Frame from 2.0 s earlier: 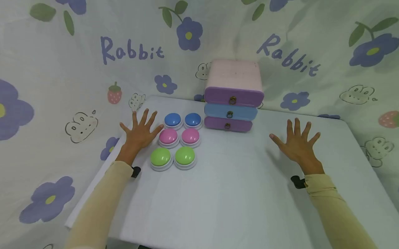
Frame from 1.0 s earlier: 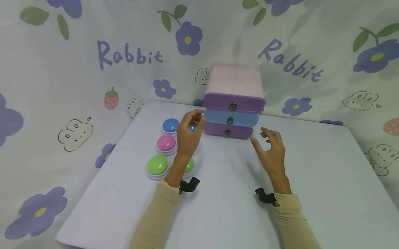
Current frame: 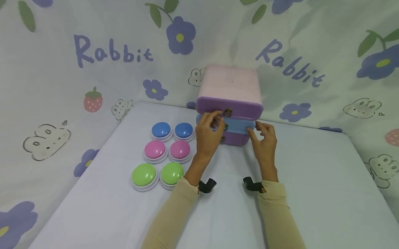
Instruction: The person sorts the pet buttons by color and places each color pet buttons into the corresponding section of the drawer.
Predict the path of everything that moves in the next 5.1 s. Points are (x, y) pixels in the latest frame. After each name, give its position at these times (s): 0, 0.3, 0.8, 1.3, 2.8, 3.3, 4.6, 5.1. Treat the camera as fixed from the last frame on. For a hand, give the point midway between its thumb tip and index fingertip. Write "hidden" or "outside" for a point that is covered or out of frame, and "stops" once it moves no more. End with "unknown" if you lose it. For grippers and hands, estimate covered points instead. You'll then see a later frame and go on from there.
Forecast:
purple drawer: (229, 109) (230, 109) (230, 109) (230, 112) (229, 120) (230, 122) (230, 126) (230, 126)
left hand: (216, 116) (220, 116) (221, 118) (220, 122) (219, 136) (220, 141) (222, 148) (195, 160)

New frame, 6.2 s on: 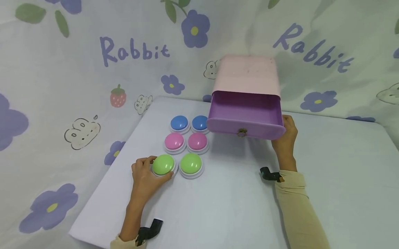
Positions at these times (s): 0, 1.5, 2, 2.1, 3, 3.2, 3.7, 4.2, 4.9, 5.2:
green pet button: (163, 166) (222, 101) (233, 110) stops
green pet button: (191, 165) (191, 165) (191, 165) (191, 165) (191, 165) (191, 165) (192, 165) (191, 164) (198, 126) (221, 110)
left hand: (157, 167) (214, 100) (217, 96) (213, 97) (186, 153) (186, 158) (185, 165) (184, 164) (188, 127) (212, 112)

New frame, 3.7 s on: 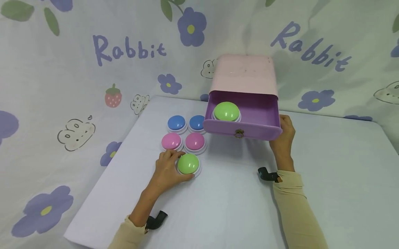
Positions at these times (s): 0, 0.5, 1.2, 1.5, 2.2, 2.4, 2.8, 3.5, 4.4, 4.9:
green pet button: (188, 165) (187, 164) (192, 127) (216, 111) (255, 105) (260, 103) (261, 110) stops
left hand: (182, 166) (180, 165) (183, 128) (208, 113) (247, 106) (251, 104) (249, 102) (229, 137) (233, 131) (233, 126)

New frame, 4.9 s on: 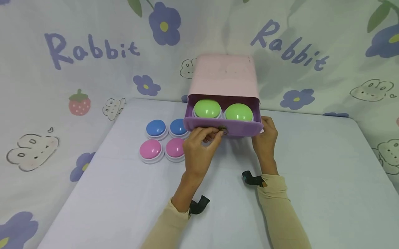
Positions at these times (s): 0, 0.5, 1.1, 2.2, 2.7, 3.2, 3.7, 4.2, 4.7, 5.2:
purple drawer: (223, 122) (222, 118) (223, 114) (223, 107) (224, 104) stops
left hand: (214, 132) (214, 126) (213, 121) (214, 111) (215, 108) (215, 107) (211, 118) (215, 125) stops
right hand: (246, 120) (245, 121) (244, 120) (243, 118) (243, 117) (244, 116) (247, 107) stops

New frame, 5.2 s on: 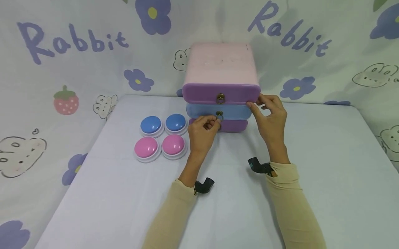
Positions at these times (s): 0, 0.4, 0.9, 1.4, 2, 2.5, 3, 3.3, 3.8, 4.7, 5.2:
blue drawer: (219, 111) (219, 111) (219, 114) (220, 117) (221, 122) (221, 124) (220, 126) (221, 127) (220, 130) (217, 132) (218, 133)
left hand: (211, 120) (212, 120) (211, 122) (211, 127) (211, 136) (211, 141) (210, 147) (211, 150) (210, 155) (208, 161) (194, 165)

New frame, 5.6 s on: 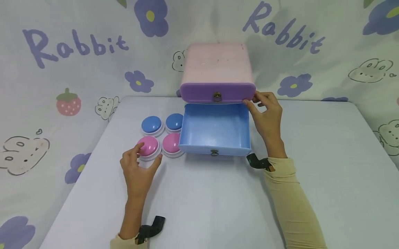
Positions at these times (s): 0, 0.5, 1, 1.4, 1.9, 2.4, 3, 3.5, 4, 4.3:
pink pet button: (148, 147) (147, 147) (151, 143) (163, 129) (193, 125) (207, 136) stops
left hand: (145, 150) (139, 148) (142, 144) (154, 129) (185, 125) (174, 120) (159, 138) (162, 145) stops

